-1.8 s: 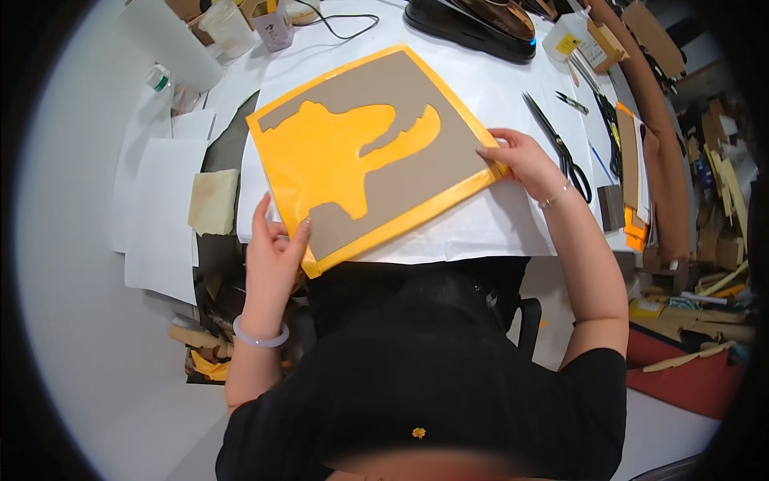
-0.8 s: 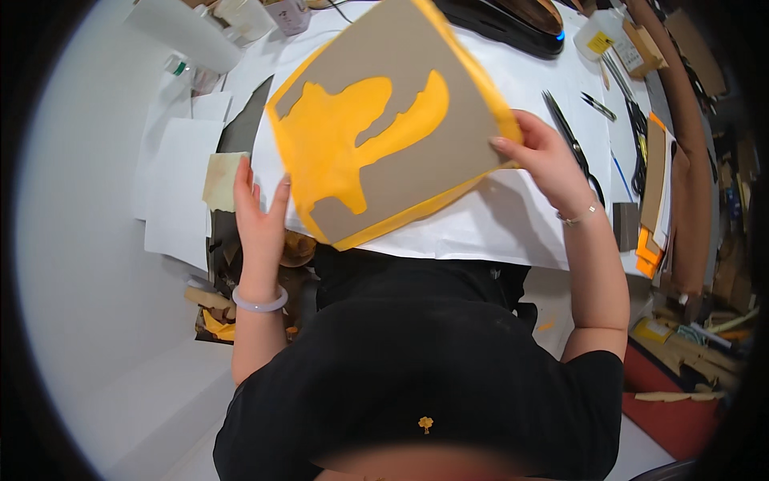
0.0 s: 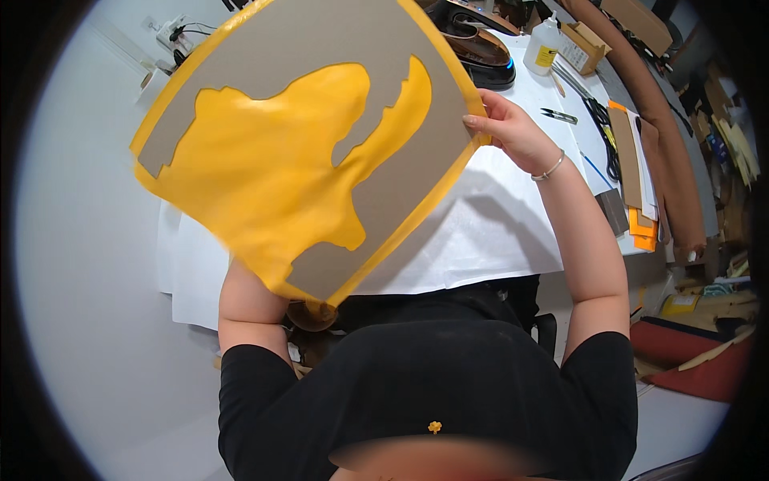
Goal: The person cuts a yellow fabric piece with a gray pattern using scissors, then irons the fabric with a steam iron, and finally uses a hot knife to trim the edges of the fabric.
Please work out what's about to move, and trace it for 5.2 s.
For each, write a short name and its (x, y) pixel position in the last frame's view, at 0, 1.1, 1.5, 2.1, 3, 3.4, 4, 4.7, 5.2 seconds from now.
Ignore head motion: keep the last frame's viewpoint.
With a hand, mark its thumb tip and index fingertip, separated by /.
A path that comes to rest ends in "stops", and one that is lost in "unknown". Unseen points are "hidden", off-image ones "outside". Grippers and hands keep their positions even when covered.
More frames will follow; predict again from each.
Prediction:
yellow fabric piece with gray pattern: (318, 144) (289, 88) (295, 92) (313, 137) (268, 10) (310, 19) (303, 40) (186, 83) (151, 102)
black and copper steam iron: (478, 43) (478, 43) (478, 43) (478, 43) (478, 43) (478, 43) (478, 43) (478, 43) (448, 35)
left hand: (227, 147)/(273, 111) (289, 197)/(279, 184) (289, 192)/(281, 177) (73, 178)/(154, 108) (328, 162)/(327, 115) (240, 146)/(238, 120) (255, 163)/(248, 148) (212, 198)/(198, 190) (192, 191)/(183, 187)
right hand: (465, 117)/(454, 98) (464, 65)/(457, 48) (464, 71)/(456, 56) (473, 87)/(460, 70) (461, 74)/(451, 53) (476, 86)/(471, 65) (499, 63)/(488, 47) (431, 14)/outside (446, 20)/outside

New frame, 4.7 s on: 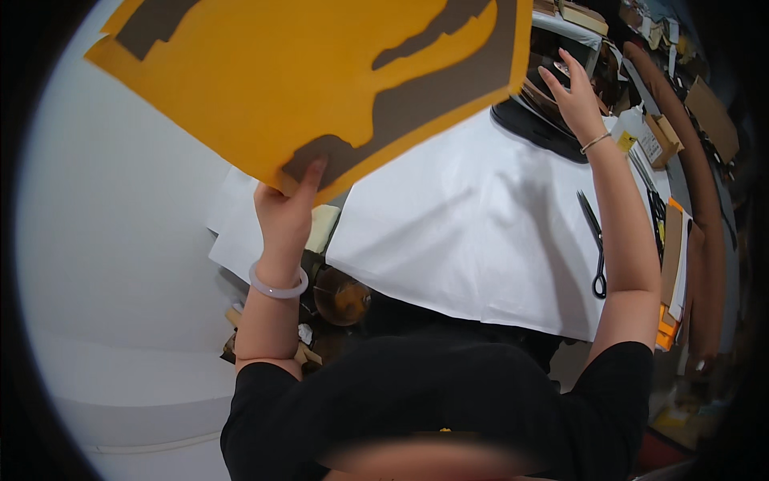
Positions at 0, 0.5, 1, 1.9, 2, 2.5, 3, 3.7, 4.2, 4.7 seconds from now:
yellow fabric piece with gray pattern: (330, 54) (292, 55) (268, 35) (287, 50) (302, 72) (331, 61) (270, 45) (393, 49) (389, 4) (471, 81)
black and copper steam iron: (550, 99) (550, 96) (592, 72) (485, 193) (512, 180) (535, 127) (550, 88) stops
left hand: (318, 160)/(306, 149) (302, 147)/(293, 140) (270, 139)/(254, 124) (227, 207)/(202, 163) (221, 218)/(199, 169) (228, 224)/(207, 187) (231, 183)/(219, 167) (272, 152)/(259, 124) (530, 160)/(494, 101) (398, 154)/(391, 125)
right hand: (543, 73)/(565, 52) (551, 81)/(569, 64) (613, 66)/(614, 75) (532, 173)/(491, 168) (573, 154)/(541, 159) (574, 67)/(586, 68) (550, 71)/(562, 68) (544, 137)/(539, 118) (466, 146)/(488, 101) (514, 164)/(516, 137)

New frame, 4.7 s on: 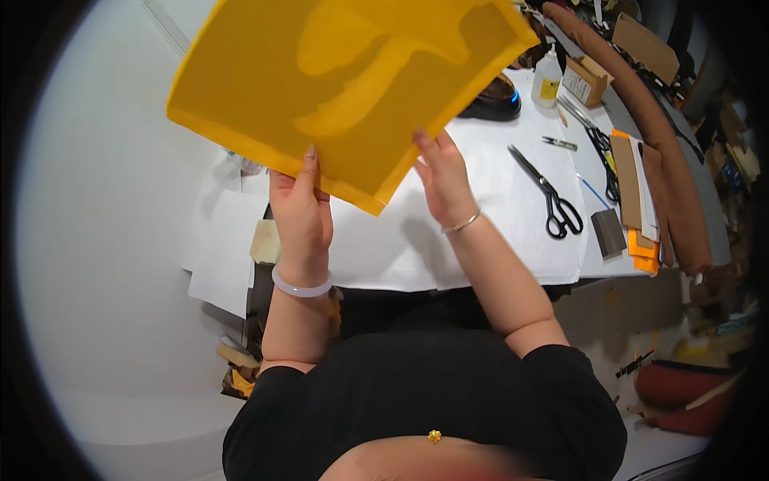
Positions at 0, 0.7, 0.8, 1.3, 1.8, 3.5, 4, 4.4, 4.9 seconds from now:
yellow fabric piece with gray pattern: (354, 72) (249, 90) (232, 96) (211, 121) (249, 125) (267, 137) (257, 141) (264, 137) (277, 138)
black and copper steam iron: (495, 87) (495, 87) (495, 87) (429, 51) (453, 91) (440, 142) (474, 118) (466, 125) (477, 129)
left hand: (305, 148)/(297, 127) (278, 164)/(270, 150) (261, 168)/(253, 156) (230, 180)/(226, 170) (290, 164)/(282, 152) (289, 179)/(290, 157) (325, 169)/(321, 160) (332, 170)/(323, 152) (314, 170)/(313, 150)
right hand: (414, 131)/(416, 110) (445, 47)/(471, 24) (457, 50)/(477, 23) (468, 49)/(480, 37) (516, 111)/(536, 87) (474, 192)/(515, 147) (504, 185)/(543, 141) (492, 196)/(542, 143) (501, 214)/(550, 151)

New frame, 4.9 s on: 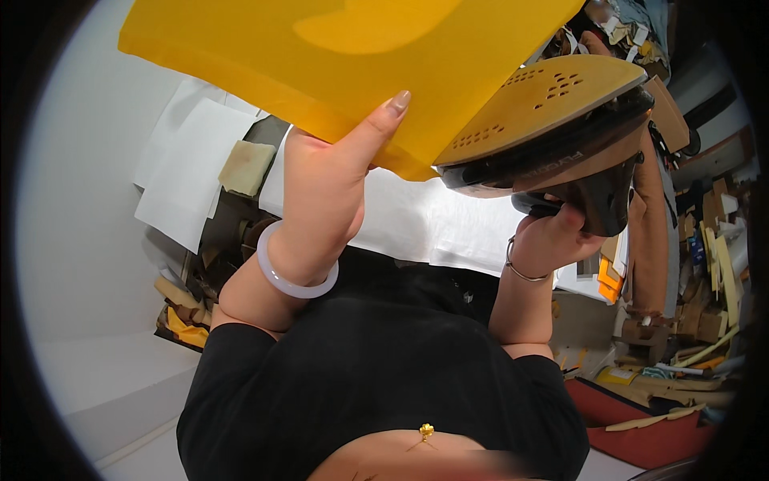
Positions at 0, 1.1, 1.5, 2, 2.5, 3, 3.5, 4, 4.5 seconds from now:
yellow fabric piece with gray pattern: (361, 42) outside outside outside outside outside outside outside outside
black and copper steam iron: (553, 132) (580, 151) (588, 147) (606, 176) (597, 187) (533, 159) (598, 143) (626, 166) (631, 193)
left hand: (399, 101)/(396, 76) (353, 111)/(341, 87) (351, 150)/(340, 108) (344, 154)/(325, 93) (335, 158)/(322, 89) (296, 149)/(277, 88) (290, 165)/(269, 123) (285, 176)/(261, 124) (267, 178)/(256, 120)
right hand: (550, 219)/(596, 178) (594, 232)/(617, 190) (591, 239)/(615, 188) (601, 267)/(626, 206) (592, 251)/(609, 208) (550, 217)/(579, 191) (604, 206)/(625, 190) (624, 261)/(634, 205) (616, 292)/(632, 216)

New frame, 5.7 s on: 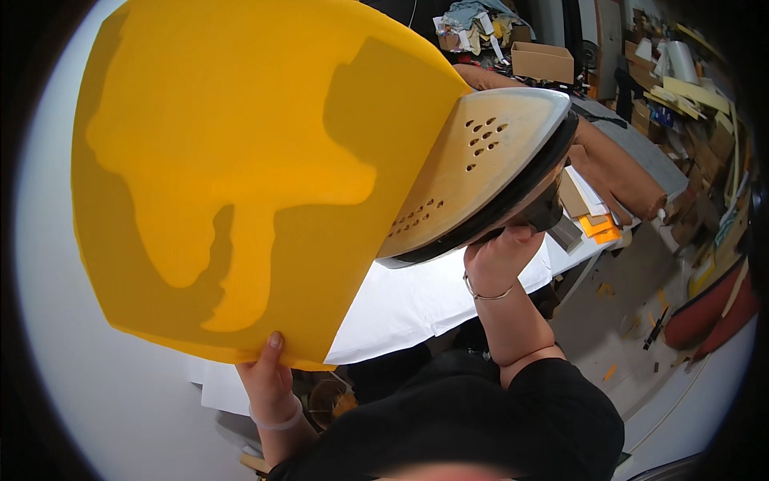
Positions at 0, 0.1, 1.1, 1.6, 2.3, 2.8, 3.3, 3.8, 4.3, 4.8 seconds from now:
yellow fabric piece with gray pattern: (246, 174) (248, 173) (263, 170) (243, 175) (285, 181) (290, 177) (210, 224) (202, 272) (370, 299) (389, 300)
black and copper steam iron: (481, 180) (480, 178) (490, 178) (459, 194) (472, 195) (448, 211) (417, 146) (391, 145) (417, 152) (419, 154)
left hand: (273, 337)/(248, 306) (273, 337)/(248, 306) (272, 334)/(244, 303) (275, 325)/(247, 297) (291, 305)/(269, 274) (291, 300)/(269, 268) (227, 310)/(216, 294) (257, 327)/(248, 321) (316, 317)/(319, 300) (327, 290)/(336, 274)
right hand: (510, 243)/(519, 178) (509, 244)/(518, 179) (510, 243)/(514, 184) (489, 254)/(498, 189) (488, 246)/(492, 196) (444, 232)/(464, 203) (421, 151)/(435, 141) (378, 135)/(389, 121) (397, 143)/(400, 128) (363, 208)/(357, 193)

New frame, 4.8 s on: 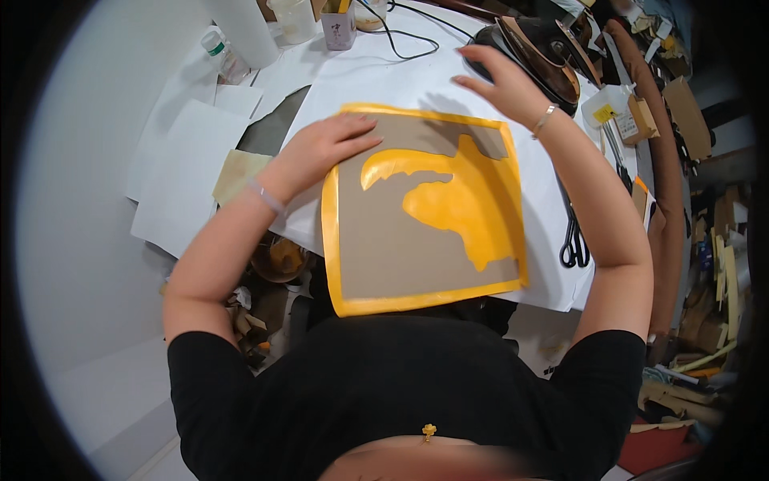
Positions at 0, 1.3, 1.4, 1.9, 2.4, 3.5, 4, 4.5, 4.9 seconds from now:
yellow fabric piece with gray pattern: (423, 210) (389, 174) (387, 178) (384, 185) (392, 183) (377, 170) (362, 163) (369, 167) (371, 160)
yellow-handled knife: (344, 6) (344, 6) (344, 6) (344, 6) (344, 6) (344, 6) (340, 5) outside hidden
left hand: (350, 147)/(375, 133) (365, 130)/(375, 109) (387, 145)/(397, 122) (458, 235)/(463, 190) (475, 222)/(481, 194) (476, 179)/(471, 178) (486, 171)/(482, 170) (486, 169)/(479, 171) (470, 146)/(461, 145)
right hand: (464, 75)/(467, 50) (421, 230)/(419, 201) (458, 206)/(451, 184) (504, 195)/(493, 182) (503, 200)/(497, 191) (503, 107)/(496, 94) (336, 16)/(352, 11) outside outside

